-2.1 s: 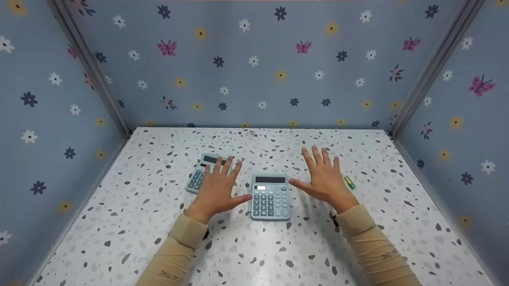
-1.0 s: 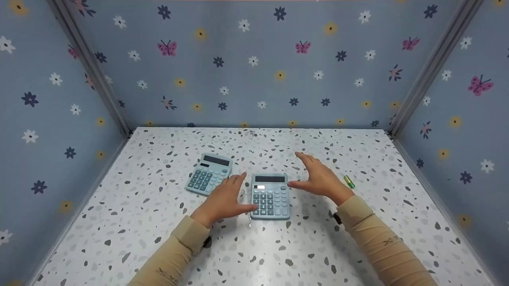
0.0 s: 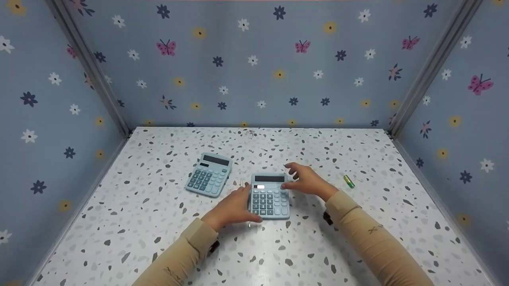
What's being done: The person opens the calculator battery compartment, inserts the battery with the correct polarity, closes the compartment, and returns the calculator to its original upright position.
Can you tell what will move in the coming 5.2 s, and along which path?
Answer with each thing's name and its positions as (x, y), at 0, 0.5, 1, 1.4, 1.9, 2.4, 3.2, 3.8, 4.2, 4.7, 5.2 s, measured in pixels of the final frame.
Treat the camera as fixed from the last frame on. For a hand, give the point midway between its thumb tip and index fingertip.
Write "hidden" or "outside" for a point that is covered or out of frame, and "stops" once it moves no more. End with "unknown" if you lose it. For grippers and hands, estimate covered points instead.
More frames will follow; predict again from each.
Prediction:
light blue calculator: (270, 196) (270, 196) (270, 196) (269, 192) (270, 187) (272, 184) (273, 183) (273, 179) stops
left hand: (253, 198) (255, 203) (254, 203) (252, 198) (247, 190) (250, 187) (253, 189) (251, 182) (251, 178) (248, 174) (248, 174)
right hand: (277, 172) (274, 174) (275, 174) (277, 171) (279, 168) (282, 166) (285, 166) stops

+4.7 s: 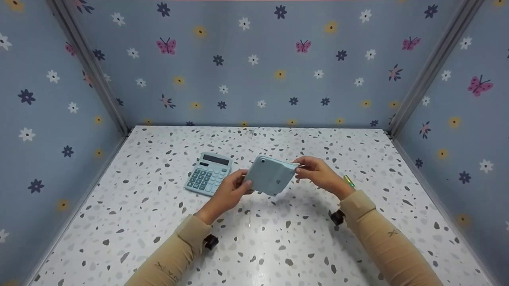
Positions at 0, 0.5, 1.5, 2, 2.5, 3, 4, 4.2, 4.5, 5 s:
light blue calculator: (271, 175) (272, 176) (275, 183) (274, 187) (273, 186) (271, 184) stops
small light blue battery cover: hidden hidden (287, 184) (286, 187) (286, 185) (285, 181) (284, 173) stops
left hand: (249, 173) (248, 174) (254, 179) (255, 182) (255, 181) (253, 178) stops
right hand: (288, 166) (288, 164) (288, 166) (287, 169) (284, 165) (285, 162) (276, 167) stops

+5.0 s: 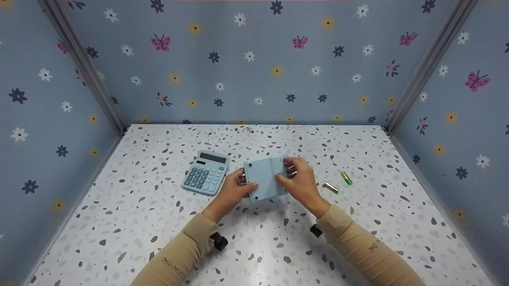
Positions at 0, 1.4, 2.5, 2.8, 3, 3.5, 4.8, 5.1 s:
small light blue battery cover: (282, 171) (282, 172) (282, 173) (283, 173) (285, 171) (291, 168) (304, 173) (304, 175)
right hand: (273, 164) (274, 166) (274, 169) (275, 167) (277, 166) (284, 162) (298, 169) (299, 172)

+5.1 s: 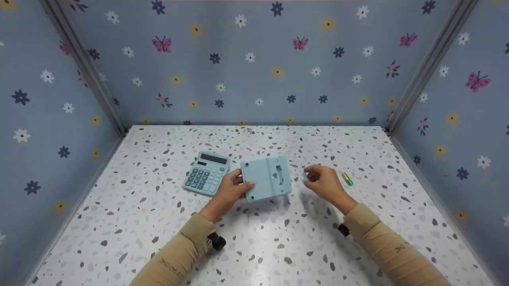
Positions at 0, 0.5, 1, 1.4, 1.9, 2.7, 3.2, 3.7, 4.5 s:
small light blue battery cover: (305, 176) (306, 186) (307, 193) (307, 197) (307, 198) stops
right hand: (299, 173) (300, 182) (302, 190) (302, 194) (303, 195) (304, 184) (310, 175) (317, 175) (323, 182)

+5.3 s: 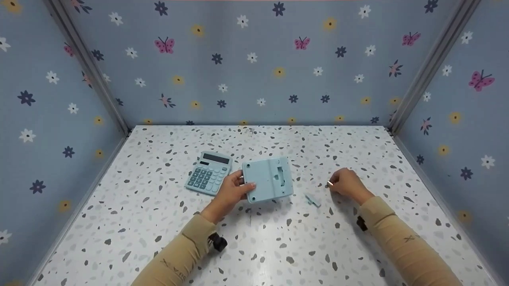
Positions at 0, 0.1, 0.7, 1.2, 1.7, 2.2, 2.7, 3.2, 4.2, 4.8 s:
green and gold battery: (331, 184) (330, 183) (328, 175) (324, 173) (320, 173) (312, 173) (306, 173) (298, 174) (287, 178) (286, 178)
right hand: (324, 183) (323, 182) (321, 172) (317, 170) (312, 169) (305, 167) (299, 167) (293, 168) (284, 169) (281, 170)

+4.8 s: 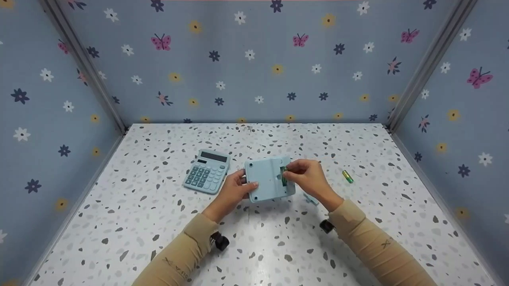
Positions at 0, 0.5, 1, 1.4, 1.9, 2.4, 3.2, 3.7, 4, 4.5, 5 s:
right hand: (279, 168) (278, 168) (278, 166) (280, 166) (283, 162) (281, 163) (281, 164) (282, 164) (285, 162) (292, 165) (296, 173)

